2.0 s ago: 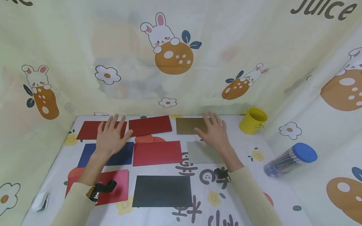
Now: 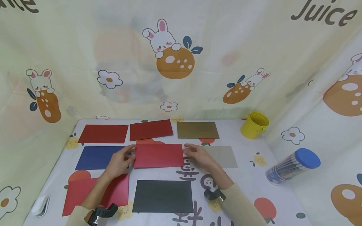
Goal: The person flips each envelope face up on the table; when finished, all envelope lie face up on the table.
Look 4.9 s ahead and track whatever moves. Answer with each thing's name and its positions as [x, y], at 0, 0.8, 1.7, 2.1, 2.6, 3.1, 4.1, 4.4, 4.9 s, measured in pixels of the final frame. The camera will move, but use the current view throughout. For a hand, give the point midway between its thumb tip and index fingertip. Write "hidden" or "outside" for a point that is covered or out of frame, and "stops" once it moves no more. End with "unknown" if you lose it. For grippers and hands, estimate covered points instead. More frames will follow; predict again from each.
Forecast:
red envelope: [159, 156] [160, 153] [159, 152] [160, 151] [160, 146] [160, 144] [160, 150] stops

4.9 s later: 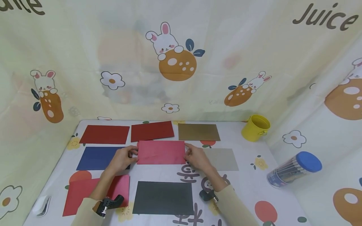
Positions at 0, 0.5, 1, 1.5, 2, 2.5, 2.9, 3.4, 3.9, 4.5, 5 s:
dark green envelope: [163, 198] [163, 198] [163, 198] [163, 198] [163, 198] [163, 198] [163, 198] [163, 198] [163, 197] [163, 189] [163, 185]
left hand: [146, 153] [146, 154] [146, 154] [145, 168] [147, 176] [149, 179] [149, 182] [148, 182] [148, 182] [145, 175] [145, 171]
right hand: [190, 148] [189, 150] [189, 150] [197, 162] [196, 171] [195, 174] [194, 175] [193, 175] [194, 177] [193, 171] [194, 167]

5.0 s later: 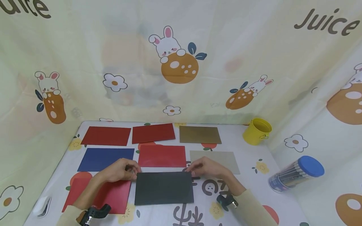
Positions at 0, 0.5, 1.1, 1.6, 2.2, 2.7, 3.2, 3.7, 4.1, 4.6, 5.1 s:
dark green envelope: [164, 188] [165, 181] [163, 161] [165, 151] [164, 147] [163, 150] [163, 153] [163, 155] [164, 163] [164, 174] [163, 179]
left hand: [146, 173] [147, 165] [146, 159] [145, 154] [143, 147] [145, 150] [145, 151] [145, 153] [146, 156] [146, 164] [147, 166]
right hand: [195, 170] [196, 164] [197, 158] [198, 155] [197, 147] [197, 148] [196, 150] [196, 149] [195, 153] [193, 160] [193, 166]

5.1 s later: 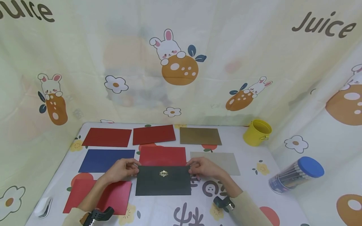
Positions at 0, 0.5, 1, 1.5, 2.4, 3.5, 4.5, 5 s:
dark green envelope: [163, 180] [163, 186] [163, 187] stops
red envelope: [100, 197] [100, 197] [100, 197] [100, 197] [100, 197] [98, 198] [117, 176] [125, 162]
left hand: [147, 167] [147, 171] [147, 172] [141, 174] [112, 177] [104, 181] [105, 164] [110, 154]
right hand: [194, 167] [193, 170] [193, 170] [188, 169] [146, 177] [136, 183] [154, 157] [162, 147]

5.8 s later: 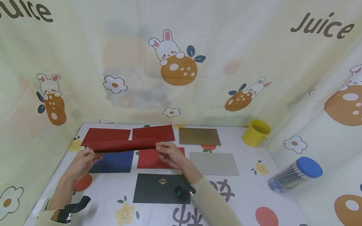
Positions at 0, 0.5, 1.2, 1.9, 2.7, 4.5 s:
red envelope: [122, 146] [126, 137] [125, 154] [115, 168] [104, 188] [100, 195]
left hand: [110, 151] [108, 144] [110, 150] [101, 159] [92, 171] [84, 169]
right hand: [162, 146] [162, 141] [160, 148] [150, 160] [140, 171] [139, 168]

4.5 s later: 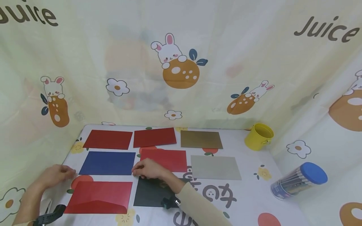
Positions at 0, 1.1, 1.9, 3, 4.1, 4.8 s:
left hand: [86, 171] [94, 157] stops
right hand: [140, 171] [142, 159] [144, 157] [145, 153] stops

